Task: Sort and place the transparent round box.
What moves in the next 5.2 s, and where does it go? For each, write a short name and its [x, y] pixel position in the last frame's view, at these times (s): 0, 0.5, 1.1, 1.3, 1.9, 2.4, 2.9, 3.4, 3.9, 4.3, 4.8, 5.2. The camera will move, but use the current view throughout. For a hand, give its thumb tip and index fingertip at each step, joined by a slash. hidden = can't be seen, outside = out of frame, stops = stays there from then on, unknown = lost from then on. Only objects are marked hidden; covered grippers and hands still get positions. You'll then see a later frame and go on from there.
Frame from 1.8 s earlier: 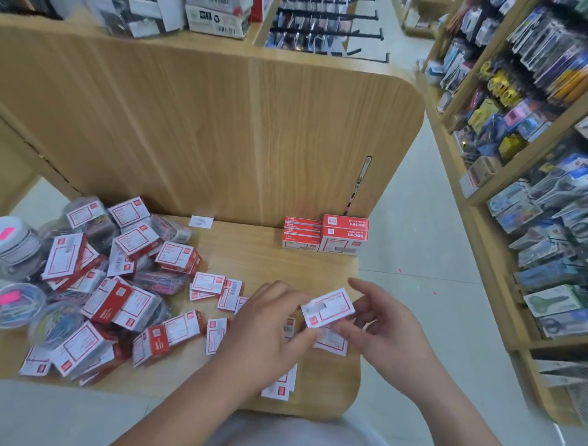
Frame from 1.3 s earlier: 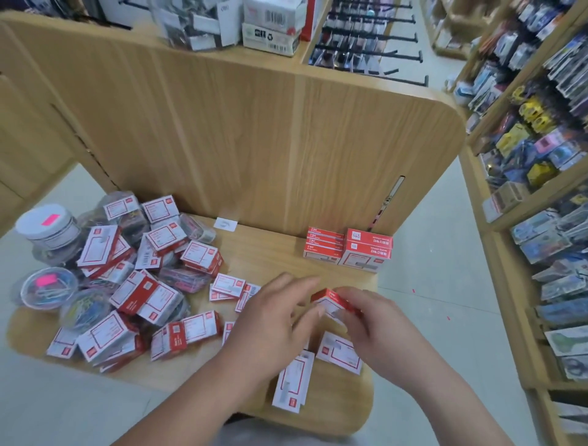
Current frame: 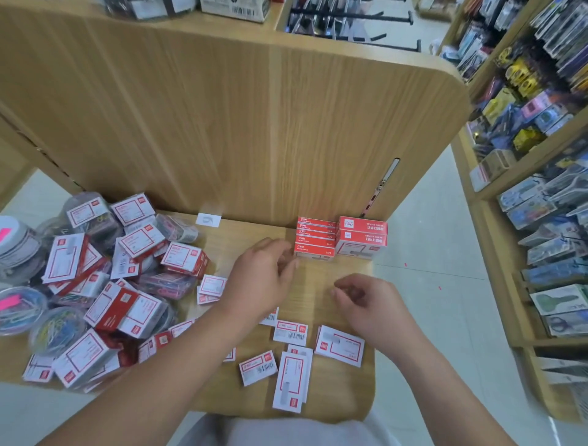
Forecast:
flat red-and-white staple box: [340, 345] [336, 330] [321, 272] [312, 267] [313, 256] stops
flat red-and-white staple box: hidden [340, 348] [340, 348] [340, 348] [340, 348] [336, 345] [345, 309] [339, 285] [313, 273] [315, 272] [312, 263] [312, 263]
flat red-and-white staple box: [290, 382] [290, 382] [290, 382] [290, 382] [290, 382] [292, 381] [280, 347] [265, 307] [258, 298] [258, 300] [267, 287] [298, 277]
left hand: [295, 263]/[292, 259] [342, 350]/[334, 328] [297, 295]/[292, 278] [294, 278]/[289, 273] [296, 261]/[283, 269] [315, 402]/[290, 371] [279, 366]/[280, 360] [252, 329]/[257, 311] [244, 310]/[251, 294] [262, 321]/[254, 268] [268, 289]/[265, 265] [298, 286]/[288, 284]
right hand: [334, 289]/[334, 291] [373, 321]/[371, 332] [326, 277]/[320, 270] [325, 276]/[321, 263] [329, 267]/[330, 269] [332, 369]/[330, 341] [348, 325]/[351, 325] [336, 288]/[330, 278] [321, 282]/[312, 263] [320, 278]/[328, 272] [313, 267]/[321, 272] [343, 288]/[336, 280]

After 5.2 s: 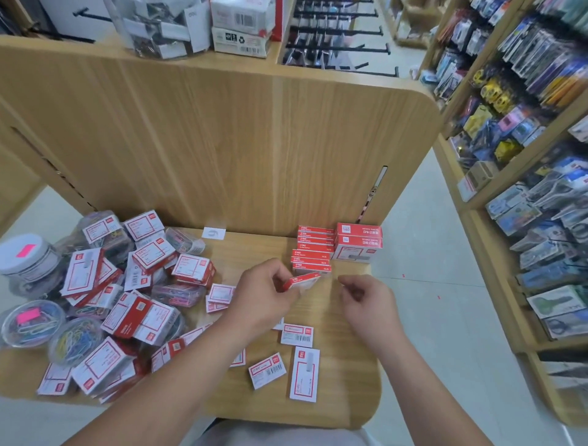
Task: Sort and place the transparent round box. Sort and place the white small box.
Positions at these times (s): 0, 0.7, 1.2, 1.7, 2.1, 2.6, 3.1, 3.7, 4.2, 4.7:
flat red-and-white staple box: [301, 281] [314, 276] stops
flat red-and-white staple box: [305, 373] [305, 373] [305, 373] [305, 373] [315, 371] [328, 338] [309, 311] [320, 293] [310, 289] [308, 289]
left hand: [302, 289]/[292, 287] [299, 277]/[298, 265] [300, 278]/[299, 259] [295, 354]/[279, 355] [323, 394]/[303, 371] [330, 373]/[324, 343] [301, 327]/[296, 294] [272, 301]/[286, 284] [298, 285]/[291, 283] [303, 300]/[314, 286]
right hand: [344, 290]/[337, 283] [330, 281]/[330, 261] [330, 280]/[331, 266] [329, 329]/[331, 331] [326, 337]/[326, 343] [345, 330]/[325, 334] [332, 307]/[319, 284] [330, 298]/[329, 291] [323, 288]/[320, 291] [307, 290]/[306, 284]

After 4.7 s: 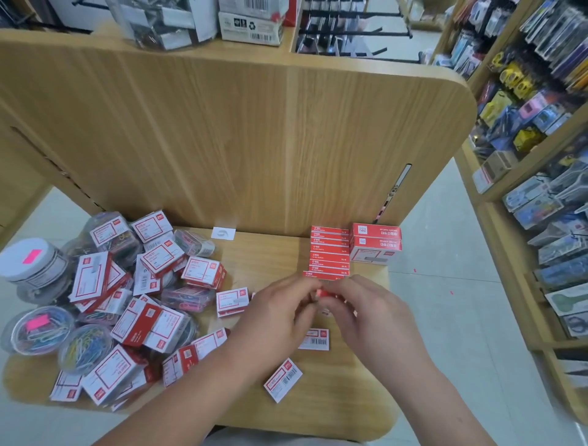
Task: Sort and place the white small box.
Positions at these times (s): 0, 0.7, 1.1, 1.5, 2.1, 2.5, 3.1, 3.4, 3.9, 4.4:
flat red-and-white staple box: [323, 294] [326, 290] [329, 283] stops
small red-and-white staple box: [315, 339] [315, 339] [315, 339] [315, 339] [315, 339] [310, 343] [320, 349] [325, 353] stops
small red-and-white staple box: [284, 324] [284, 324] [284, 324] [284, 324] [284, 324] [282, 332] [288, 341] [298, 338] stops
small red-and-white staple box: [258, 307] [258, 307] [258, 307] [258, 307] [258, 307] [258, 307] [271, 321] [275, 324] stops
small red-and-white staple box: [251, 363] [251, 363] [251, 363] [251, 363] [251, 363] [255, 363] [265, 364] stops
small red-and-white staple box: [232, 299] [232, 299] [232, 299] [232, 299] [232, 299] [232, 299] [232, 299] [243, 303] [262, 310] [241, 314]
left hand: [318, 306]/[330, 292] [312, 295]/[295, 295] [314, 285]/[304, 287] [275, 292]/[282, 280] [257, 392]/[243, 335] [216, 383]/[214, 349] [234, 364]/[238, 354] [228, 315]/[241, 283] [257, 327]/[263, 300] [206, 364]/[206, 339]
right hand: [323, 297]/[322, 290] [335, 295]/[341, 295] [339, 290]/[339, 276] [350, 306]/[351, 309] [273, 356]/[279, 310] [275, 339]/[279, 321] [283, 354]/[273, 330] [311, 350]/[305, 337] [315, 335]/[310, 335] [215, 289]/[212, 273]

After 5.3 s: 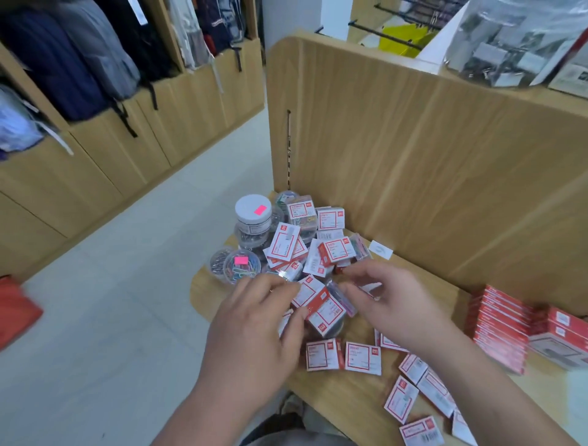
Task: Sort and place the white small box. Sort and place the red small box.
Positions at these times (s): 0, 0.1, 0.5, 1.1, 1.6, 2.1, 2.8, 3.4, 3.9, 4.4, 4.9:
small red-and-white staple box: [462, 428] [462, 428] [462, 428] [462, 428] [473, 431] [511, 419] [495, 373] [494, 315] [470, 299] [479, 311] [467, 288]
small red-and-white staple box: [393, 342] [393, 342] [393, 342] [393, 342] [406, 346] [407, 367] [406, 365] [398, 381] stops
thick red box with white label: [337, 250] [337, 251] [337, 258] [334, 264] stops
left hand: [302, 310]/[301, 292] [299, 312]/[299, 293] [287, 297]/[291, 286] [396, 359]/[406, 347] [413, 358]/[431, 342] [428, 391]/[432, 358] [446, 377]/[444, 339] [480, 312]/[490, 302] [465, 307]/[475, 286] [474, 322]/[490, 300] [461, 290]/[459, 288]
right hand: [343, 285]/[341, 277] [347, 268]/[346, 263] [322, 266]/[328, 242] [441, 345]/[440, 331] outside/[465, 401] [498, 424]/[510, 416] [507, 391]/[503, 362] [517, 326]/[513, 313] [496, 308]/[497, 310] [493, 316]/[493, 288] [526, 304]/[523, 310]

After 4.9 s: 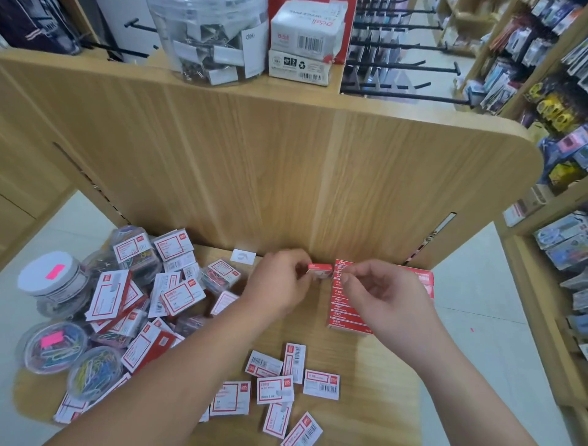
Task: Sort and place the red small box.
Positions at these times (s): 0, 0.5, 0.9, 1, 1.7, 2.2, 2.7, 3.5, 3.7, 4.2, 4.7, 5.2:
flat red-and-white staple box: [349, 326] [349, 326] [339, 342] [341, 343] [352, 331] [347, 330] stops
small red-and-white staple box: [322, 384] [322, 384] [322, 384] [322, 384] [322, 384] [322, 384] [322, 377] [351, 317] [359, 299] [358, 288] [357, 292] [360, 296]
small red-and-white staple box: [294, 362] [294, 362] [294, 362] [294, 362] [294, 362] [297, 358] [300, 334] [295, 311] [295, 292] [304, 269] [305, 273] [318, 271]
left hand: [314, 274]/[312, 272] [308, 264]/[297, 272] [301, 354]/[290, 336] [303, 345]/[297, 325] [339, 324]/[320, 329] [311, 375]/[289, 348] [304, 350]/[315, 326] [296, 318]/[305, 309] [294, 298]/[294, 288] [307, 273]/[305, 274] [307, 272]/[292, 275] [321, 271]/[293, 284]
right hand: [346, 277]/[342, 284] [350, 304]/[347, 311] [330, 363]/[329, 346] [341, 355]/[340, 342] [360, 333]/[367, 348] [361, 347]/[367, 360] [317, 397]/[320, 371] [350, 326]/[357, 315] [360, 308]/[367, 301] [360, 295]/[368, 287] [358, 300]/[367, 293] [362, 303]/[370, 298]

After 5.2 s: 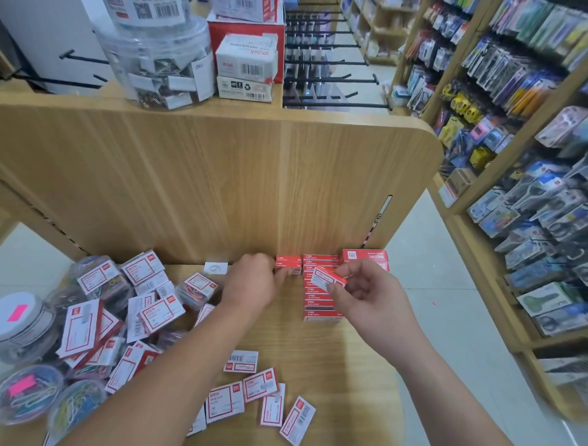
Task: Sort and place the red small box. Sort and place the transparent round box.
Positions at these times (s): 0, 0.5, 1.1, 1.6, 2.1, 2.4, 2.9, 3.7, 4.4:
small red-and-white staple box: [328, 280] [295, 278] [264, 275] [272, 279] [288, 272] stops
small red-and-white staple box: [298, 420] [298, 420] [298, 420] [298, 420] [298, 420] [298, 420] [317, 390] [314, 336] [307, 329]
small red-and-white staple box: [260, 384] [260, 384] [260, 384] [260, 384] [260, 384] [260, 384] [260, 386] [271, 339] [288, 352]
left hand: [292, 266]/[268, 283] [300, 304]/[298, 279] [251, 290]/[263, 278] [267, 280]/[264, 282] [288, 271]/[271, 279] [272, 283]/[266, 279] [269, 401]/[268, 373] [265, 346]/[259, 315] [284, 357]/[293, 331]
right hand: [330, 284]/[336, 278] [302, 270]/[295, 270] [279, 268]/[273, 268] [306, 259]/[300, 256] [300, 293]/[298, 299] [291, 380]/[296, 359] [304, 413]/[323, 391] [320, 345]/[309, 325] [301, 344]/[295, 331]

